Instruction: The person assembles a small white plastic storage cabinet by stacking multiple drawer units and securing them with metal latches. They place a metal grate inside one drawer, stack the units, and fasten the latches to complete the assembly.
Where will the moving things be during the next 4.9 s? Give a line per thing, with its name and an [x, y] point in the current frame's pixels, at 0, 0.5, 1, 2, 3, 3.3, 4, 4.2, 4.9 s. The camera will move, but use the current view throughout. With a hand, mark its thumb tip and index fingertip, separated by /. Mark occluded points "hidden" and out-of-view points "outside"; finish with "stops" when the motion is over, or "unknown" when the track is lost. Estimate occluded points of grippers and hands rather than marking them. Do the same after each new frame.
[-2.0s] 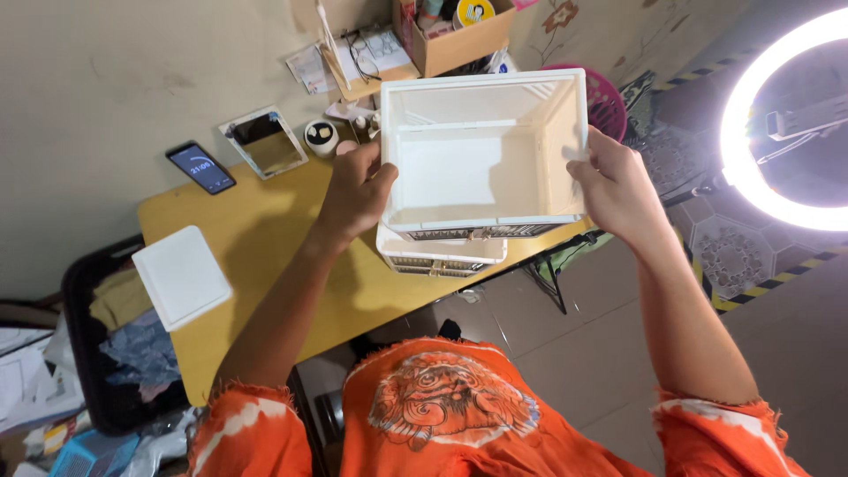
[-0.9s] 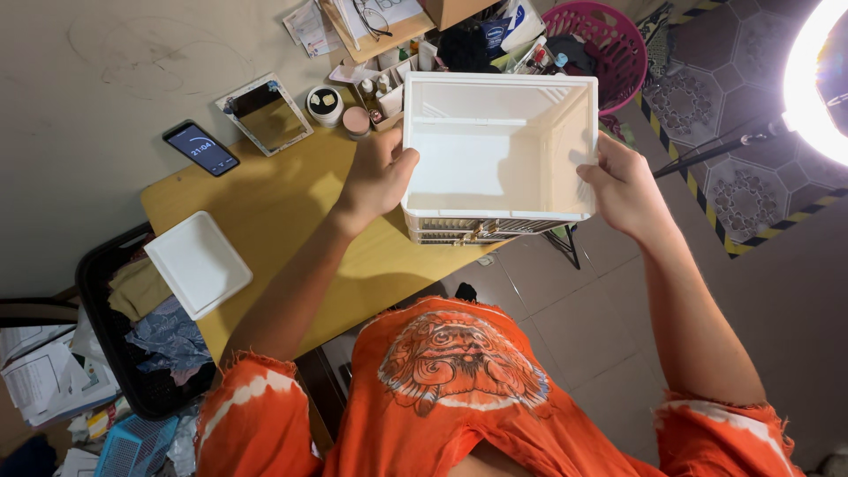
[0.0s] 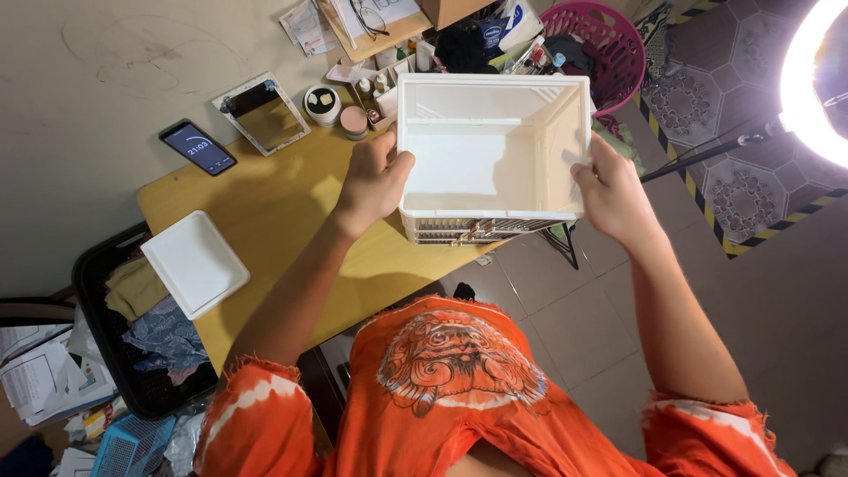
white open-top cabinet unit: [493, 152] [494, 150] [489, 147] [487, 150] [490, 147] [490, 143] [490, 144] [488, 140] [486, 132]
left hand: [407, 154]/[406, 155] [456, 120]/[429, 62] [460, 128]/[433, 66] [456, 134]/[434, 71] [478, 188]/[445, 113] [478, 172]/[446, 91] [469, 144]/[435, 64] [470, 134]/[443, 64] [465, 204]/[470, 189]
right hand: [577, 166]/[573, 136] [537, 107]/[575, 59] [523, 119]/[565, 68] [518, 131]/[567, 71] [492, 184]/[512, 130] [501, 169]/[530, 98] [500, 139]/[535, 60] [510, 132]/[535, 62] [498, 211]/[506, 186]

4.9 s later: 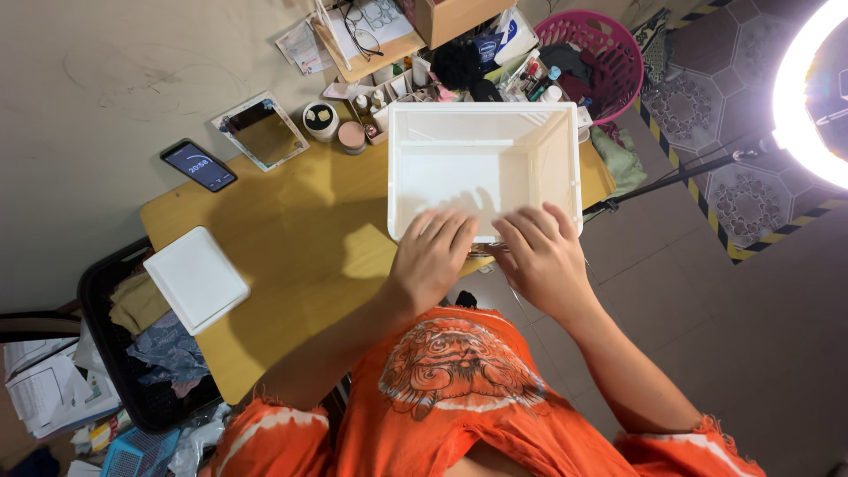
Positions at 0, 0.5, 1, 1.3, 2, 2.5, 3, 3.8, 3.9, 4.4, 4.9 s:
white open-top cabinet unit: [484, 175] [484, 172] [482, 166] [481, 166] [477, 174] [370, 170] stops
left hand: [465, 246]/[469, 231] [470, 254]/[461, 250] [469, 258]/[461, 260] [470, 249]/[462, 251] [462, 255]/[454, 259] [448, 279]/[437, 264] [311, 320]/[296, 302] [90, 396]/[70, 374] [81, 398]/[60, 377] [66, 363]/[66, 357] [103, 344]/[89, 353]
right hand: [498, 253]/[505, 231] [481, 250]/[490, 244] [486, 263]/[493, 263] [481, 251]/[487, 251] [474, 254]/[479, 252] [456, 301]/[471, 266] [338, 334]/[329, 296] [134, 392]/[109, 354] [126, 387]/[102, 352] [111, 344]/[106, 336] [126, 307]/[136, 292]

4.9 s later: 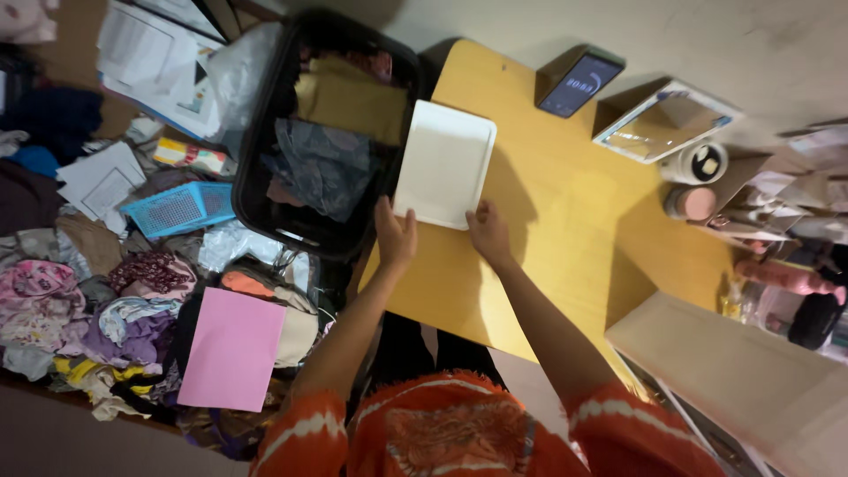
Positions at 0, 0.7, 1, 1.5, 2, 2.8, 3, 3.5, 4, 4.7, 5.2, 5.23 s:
white rectangular lid: [445, 164] [449, 172] [468, 189] [547, 267] [576, 352] [694, 464] outside outside outside outside outside outside
left hand: [412, 212]/[385, 198] [400, 195]/[396, 189] [417, 212]/[415, 205] [551, 273]/[553, 267] [657, 376]/[646, 367] outside outside outside outside outside outside outside
right hand: [467, 213]/[480, 203] [468, 215]/[477, 212] [478, 263]/[495, 256] [658, 393]/[688, 380] outside outside outside outside outside outside outside outside

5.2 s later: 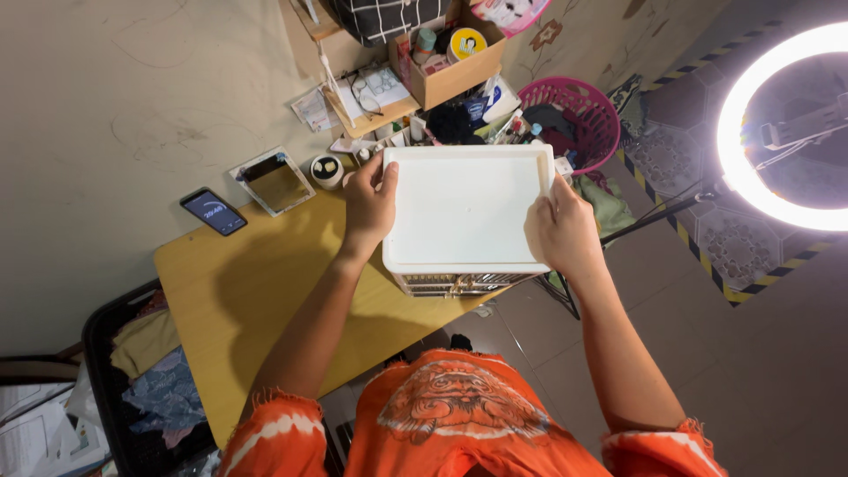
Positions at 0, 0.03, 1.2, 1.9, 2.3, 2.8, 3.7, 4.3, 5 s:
left hand: [395, 167]/[391, 154] [395, 167]/[390, 154] [457, 199]/[418, 142] [470, 287]/[466, 242] [467, 296]/[470, 254] [462, 274]/[440, 214] [446, 201]/[401, 143] [403, 185]/[379, 150] [380, 265]/[397, 256]
right hand: [545, 202]/[543, 180] [544, 202]/[543, 180] [494, 209]/[537, 153] [480, 297]/[482, 254] [478, 305]/[484, 262] [494, 277]/[517, 220] [501, 193]/[538, 148] [564, 170]/[563, 143] [525, 265]/[510, 260]

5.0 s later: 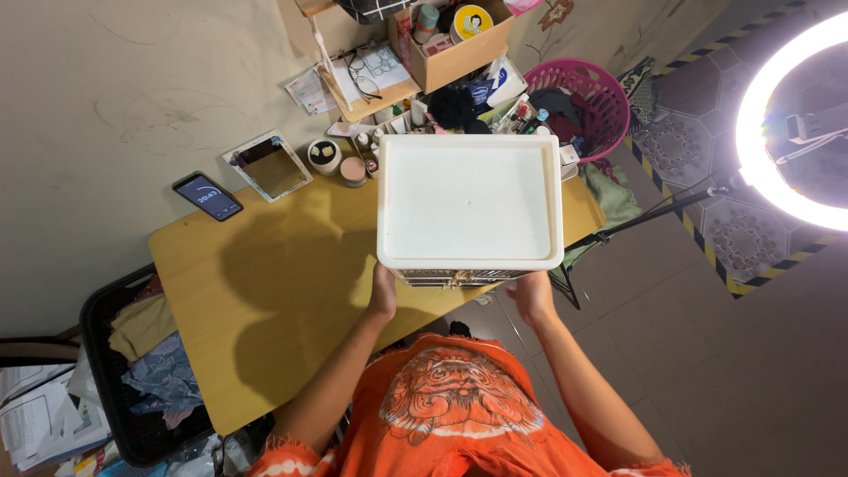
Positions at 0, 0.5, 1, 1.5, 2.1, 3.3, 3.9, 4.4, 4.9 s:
white open-top cabinet unit: [466, 272] [454, 234] [448, 219] [428, 225] [372, 248] [410, 257] [354, 262] [332, 258] [329, 272]
white two-tier cabinet base: [453, 282] [446, 258] [441, 248] [424, 252] [391, 272] [410, 283] [368, 289] [353, 291] [357, 301]
white rectangular lid: [469, 201] [458, 156] [454, 140] [431, 147] [393, 175] [376, 167] [355, 164] [348, 167] [341, 176]
left hand: [384, 256]/[402, 246] [375, 225]/[394, 216] [370, 211]/[391, 202] [347, 212]/[366, 199] [315, 232]/[322, 215] [344, 248]/[355, 233] [285, 225]/[299, 211] [298, 265]/[309, 251] [330, 289]/[326, 271]
right hand: [534, 258]/[518, 252] [523, 221]/[503, 221] [520, 210]/[497, 208] [500, 219]/[479, 215] [485, 246]/[471, 243] [469, 257]/[454, 243] [423, 304]/[414, 272] [429, 263]/[424, 242] [432, 172]/[413, 162]

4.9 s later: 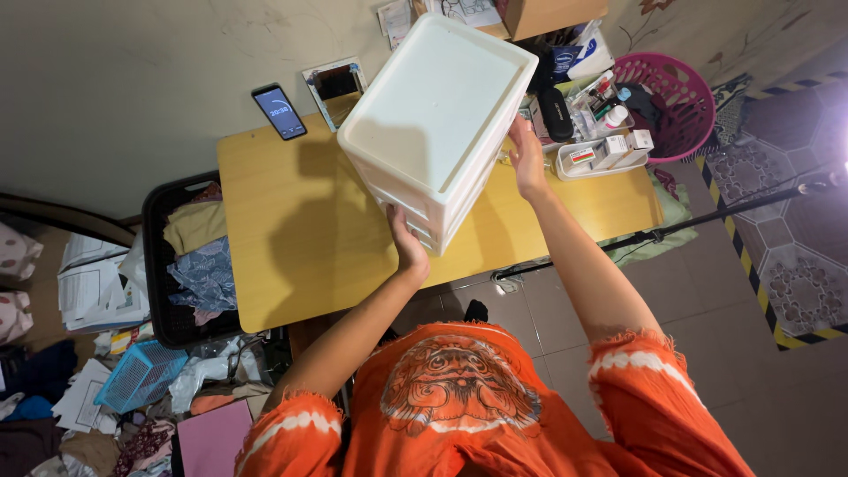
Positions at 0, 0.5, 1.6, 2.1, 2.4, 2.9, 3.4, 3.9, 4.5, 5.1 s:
white open-top cabinet unit: [404, 192] [434, 199] [445, 173] [438, 172] [435, 178] [474, 203] [444, 203] [431, 203] [465, 177] [462, 158]
white two-tier cabinet base: [421, 228] [440, 229] [445, 212] [445, 215] [447, 221] [467, 234] [449, 234] [437, 235] [459, 215] [449, 201]
white rectangular lid: [437, 106] [437, 109] [474, 105] [468, 102] [464, 108] [473, 107] [475, 113] [463, 111] [445, 96] [475, 72]
left hand: [397, 212]/[393, 198] [387, 204]/[384, 190] [383, 131]/[394, 133] [427, 198]/[410, 181] [421, 186]/[407, 172] [423, 151]/[429, 137] [401, 128]/[407, 119] [417, 227]/[405, 208] [380, 180]/[389, 160] [389, 124]/[394, 119]
right hand: [527, 122]/[507, 111] [532, 143]/[513, 135] [517, 242]/[516, 218] [559, 136]/[545, 117] [558, 158]/[546, 138] [527, 220]/[530, 192] [483, 257]/[506, 221] [550, 129]/[546, 107] [533, 141]/[530, 121] [511, 187]/[535, 161]

